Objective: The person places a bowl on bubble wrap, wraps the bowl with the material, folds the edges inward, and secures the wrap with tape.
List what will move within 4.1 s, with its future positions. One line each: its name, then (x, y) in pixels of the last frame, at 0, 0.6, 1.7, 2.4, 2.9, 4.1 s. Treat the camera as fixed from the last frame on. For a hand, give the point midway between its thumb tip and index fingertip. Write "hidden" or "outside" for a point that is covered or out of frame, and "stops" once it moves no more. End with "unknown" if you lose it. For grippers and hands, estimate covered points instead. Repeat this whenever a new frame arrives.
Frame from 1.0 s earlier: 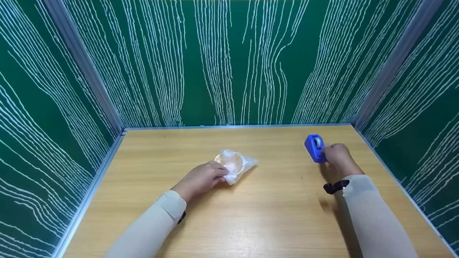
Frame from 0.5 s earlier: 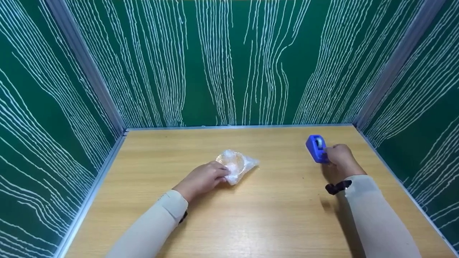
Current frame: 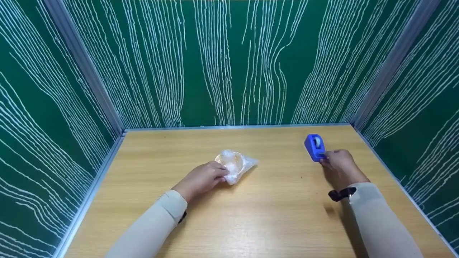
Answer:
strip of clear tape: hidden (322, 154) (322, 157) (323, 161) hidden (232, 160)

